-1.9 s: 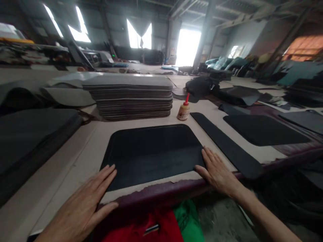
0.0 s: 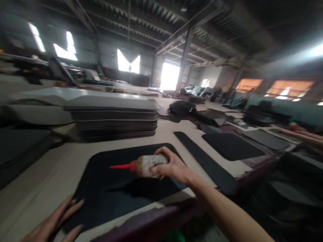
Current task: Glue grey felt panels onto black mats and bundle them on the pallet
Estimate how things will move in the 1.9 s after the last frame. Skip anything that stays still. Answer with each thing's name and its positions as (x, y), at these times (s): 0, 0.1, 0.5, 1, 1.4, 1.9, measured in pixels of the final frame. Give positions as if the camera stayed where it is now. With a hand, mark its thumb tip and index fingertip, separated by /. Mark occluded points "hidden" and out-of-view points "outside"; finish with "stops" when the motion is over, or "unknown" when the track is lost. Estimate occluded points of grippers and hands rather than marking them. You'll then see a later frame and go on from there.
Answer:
glue bottle with red nozzle: (146, 166) (149, 169) (131, 185) (106, 194) (103, 192) (101, 191)
right hand: (153, 172)/(157, 157) (151, 171)/(155, 160) (131, 185)/(136, 172) (106, 197)/(110, 183) (103, 195)/(106, 183) (106, 192)/(108, 181)

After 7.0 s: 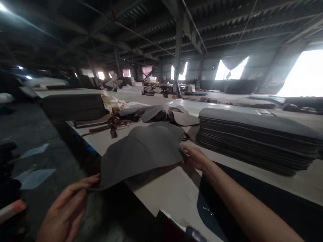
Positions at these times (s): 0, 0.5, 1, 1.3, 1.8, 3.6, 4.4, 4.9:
grey felt panel: (144, 149) (150, 157) (262, 181) (297, 217) outside outside outside outside
right hand: (182, 144)/(181, 148) (184, 140)/(185, 142) outside outside outside outside (305, 214)/(318, 206) outside

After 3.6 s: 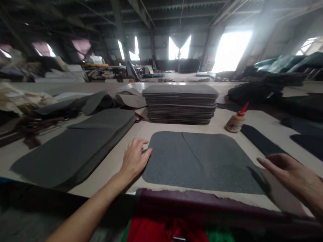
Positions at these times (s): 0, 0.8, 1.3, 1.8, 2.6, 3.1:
grey felt panel: (198, 160) (201, 152) stops
left hand: (151, 148)/(149, 143) (170, 154)/(166, 141) (182, 177)/(189, 159) (173, 152)/(173, 138) (158, 152)/(159, 141) (162, 153)/(163, 142)
right hand: (255, 157)/(263, 159) (208, 143)/(216, 135) (215, 154)/(217, 144) (216, 156)/(217, 144) (227, 162)/(225, 149) (221, 169)/(219, 155)

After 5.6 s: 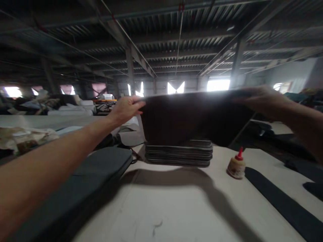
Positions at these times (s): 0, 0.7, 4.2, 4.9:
grey felt panel: (189, 95) (176, 127) (177, 132) (177, 132)
black rounded mat: (314, 190) hidden outside (204, 223)
left hand: (145, 105)/(147, 104) (148, 131)/(152, 131) unknown

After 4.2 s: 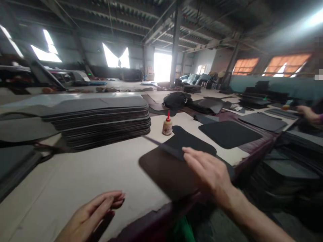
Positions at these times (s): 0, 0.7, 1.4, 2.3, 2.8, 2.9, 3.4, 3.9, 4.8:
glue bottle with red nozzle: (167, 126) (167, 126) (167, 126) (167, 126) (162, 128) (161, 129) (109, 184) (85, 204) (92, 157)
black rounded mat: (183, 144) (131, 180) (132, 179) (129, 181) stops
right hand: (193, 164)/(182, 158) (178, 166)/(176, 162) (177, 170)/(174, 165) (170, 132)/(176, 126) unknown

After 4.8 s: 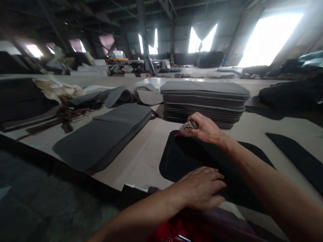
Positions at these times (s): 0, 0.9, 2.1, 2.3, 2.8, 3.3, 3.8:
glue bottle with red nozzle: (188, 128) (247, 131) outside outside (228, 179) (193, 153) (191, 127)
left hand: (226, 202)/(227, 186) (222, 198)/(228, 186) (221, 194)/(226, 184) (220, 198)/(225, 187) (173, 191)/(178, 189) (171, 188)/(175, 190) (170, 188)/(175, 190)
right hand: (188, 129)/(188, 123) (247, 131)/(249, 127) outside outside (227, 181)/(227, 169) (193, 155)/(195, 146) (192, 128)/(192, 123)

